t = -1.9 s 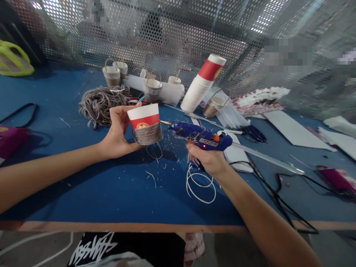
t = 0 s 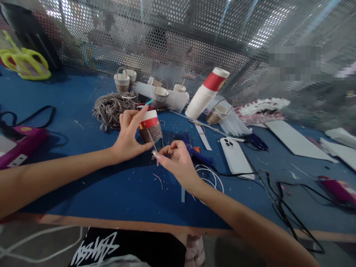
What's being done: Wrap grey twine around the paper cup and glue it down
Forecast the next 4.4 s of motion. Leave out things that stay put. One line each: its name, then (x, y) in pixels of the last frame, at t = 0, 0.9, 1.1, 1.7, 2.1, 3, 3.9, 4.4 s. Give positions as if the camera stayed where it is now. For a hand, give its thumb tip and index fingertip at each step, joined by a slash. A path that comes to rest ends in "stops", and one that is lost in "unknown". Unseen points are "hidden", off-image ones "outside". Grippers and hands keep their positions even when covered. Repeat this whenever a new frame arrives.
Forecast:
red and white paper cup wrapped in twine: (150, 126) (158, 143) (158, 149) (158, 150) (157, 150) (158, 149) stops
loose strand of grey twine: (155, 150) (170, 148) (171, 151) (171, 151) (173, 151) (174, 151) (178, 149) (178, 148)
left hand: (155, 141)/(148, 106) (152, 159)/(160, 114) (151, 164)/(164, 119) (148, 167)/(165, 119) (148, 165)/(163, 119) (147, 162)/(163, 119) (145, 157)/(165, 128) (144, 153)/(164, 126)
right hand: (153, 153)/(172, 147) (175, 149)/(185, 160) (177, 152)/(186, 165) (178, 153)/(190, 167) (181, 152)/(190, 165) (183, 153)/(191, 166) (188, 152)/(193, 164) (186, 150)/(193, 164)

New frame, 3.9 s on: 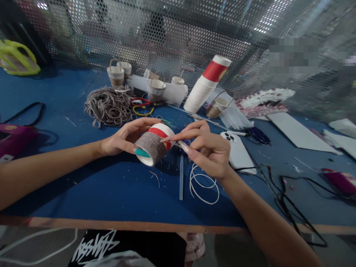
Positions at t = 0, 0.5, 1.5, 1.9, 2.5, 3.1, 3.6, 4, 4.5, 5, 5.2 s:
red and white paper cup wrapped in twine: (154, 144) (154, 142) (152, 138) (152, 137) (151, 134) (149, 128) (148, 127) (148, 122) (148, 115) (156, 126) (155, 130)
loose strand of grey twine: (175, 145) (175, 144) (176, 145) (177, 146) (176, 146) (174, 146) (172, 148) (169, 149) (159, 152) (159, 167) (155, 171)
left hand: (140, 153)/(161, 122) (138, 150)/(160, 121) (135, 142)/(157, 116) (133, 140)/(156, 115) (132, 137)/(155, 113) (131, 128)/(152, 108) (129, 124)/(151, 114) unknown
right hand: (185, 147)/(192, 160) (184, 145)/(191, 160) (185, 148)/(191, 162) (185, 149)/(191, 163) (184, 149)/(190, 163) (181, 150)/(187, 162) (180, 148)/(183, 161) (174, 153)/(177, 164) (163, 177)/(162, 179) (167, 150)/(191, 140) (160, 158)/(181, 144)

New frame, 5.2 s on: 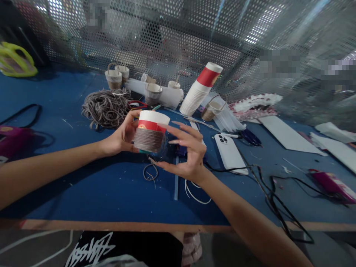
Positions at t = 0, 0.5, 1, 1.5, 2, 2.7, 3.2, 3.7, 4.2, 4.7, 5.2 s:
red and white paper cup wrapped in twine: (151, 131) (152, 138) (152, 140) (153, 139) (153, 143) (141, 126) (147, 129) (148, 129) (149, 130) stops
blue hot glue gun: (182, 150) (182, 150) (182, 150) (182, 150) (182, 150) (186, 145) (205, 121) (196, 145) stops
left hand: (144, 151)/(146, 116) (146, 162)/(155, 118) (144, 163)/(154, 122) (146, 161)/(155, 123) (149, 161)/(156, 120) (150, 147)/(133, 106) (150, 148)/(140, 114) (151, 148)/(140, 113) (151, 148)/(145, 111) stops
right hand: (156, 159)/(175, 145) (158, 157)/(167, 156) (158, 161)/(174, 162) (159, 159)/(175, 159) (156, 161)/(171, 151) (196, 159)/(190, 145) (199, 128)/(198, 133) (172, 152)/(179, 155) (173, 152)/(185, 162) (175, 152)/(188, 163) (175, 152)/(190, 166)

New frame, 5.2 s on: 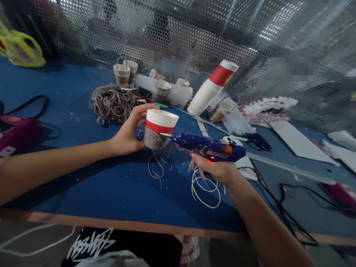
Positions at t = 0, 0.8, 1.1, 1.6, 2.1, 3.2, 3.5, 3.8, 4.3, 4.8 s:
left hand: (159, 149)/(156, 108) (156, 153)/(155, 112) (154, 154)/(155, 107) (153, 157)/(157, 110) (150, 158)/(154, 108) (150, 157)/(155, 112) (151, 155)/(154, 114) (149, 154)/(152, 114) (150, 161)/(153, 110) (149, 158)/(151, 118)

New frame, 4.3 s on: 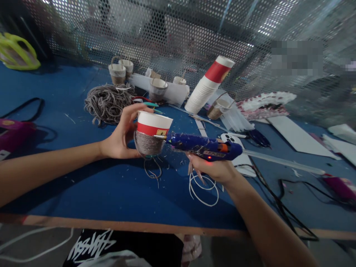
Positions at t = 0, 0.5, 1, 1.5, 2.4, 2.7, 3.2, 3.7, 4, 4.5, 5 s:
red and white paper cup wrapped in twine: (152, 133) (153, 133) (151, 131) (151, 131) (147, 129) (147, 128) (153, 131) stops
blue hot glue gun: (206, 147) (209, 146) (211, 145) (212, 145) (213, 141) (202, 137) (205, 142) (202, 144) stops
left hand: (147, 160)/(146, 108) (145, 157)/(145, 117) (145, 152)/(142, 116) (144, 155)/(142, 115) (142, 153)/(141, 111) (146, 151)/(143, 108) (149, 147)/(154, 108) (150, 147)/(160, 109) stops
right hand: (183, 155)/(195, 169) (181, 155)/(194, 167) (185, 152)/(198, 167) (183, 152)/(198, 167) (188, 149)/(204, 164) (185, 145)/(192, 152) (183, 147)/(194, 160) (182, 148)/(191, 163) (181, 149)/(191, 163) (179, 150)/(192, 164) (180, 150)/(194, 161)

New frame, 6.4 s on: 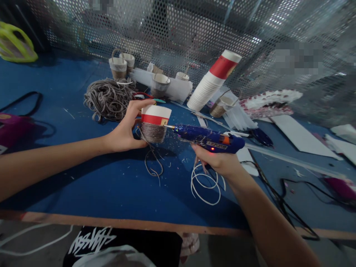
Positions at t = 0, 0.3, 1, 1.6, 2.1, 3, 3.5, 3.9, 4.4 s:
red and white paper cup wrapped in twine: hidden (153, 121) (155, 122) (151, 121) (154, 124) (160, 139) (162, 140) stops
blue hot glue gun: (211, 139) (211, 137) (191, 141) (191, 146) stops
loose strand of grey twine: hidden (154, 163) (154, 163) (155, 163) (165, 136) (174, 134) (171, 138) stops
right hand: (187, 146)/(199, 158) (188, 141)/(198, 154) (194, 140)/(202, 130) (161, 142)/(179, 128) (175, 140)/(175, 135) (180, 128)/(189, 131) (173, 137)/(184, 146) (174, 139)/(188, 151) (176, 139)/(189, 149)

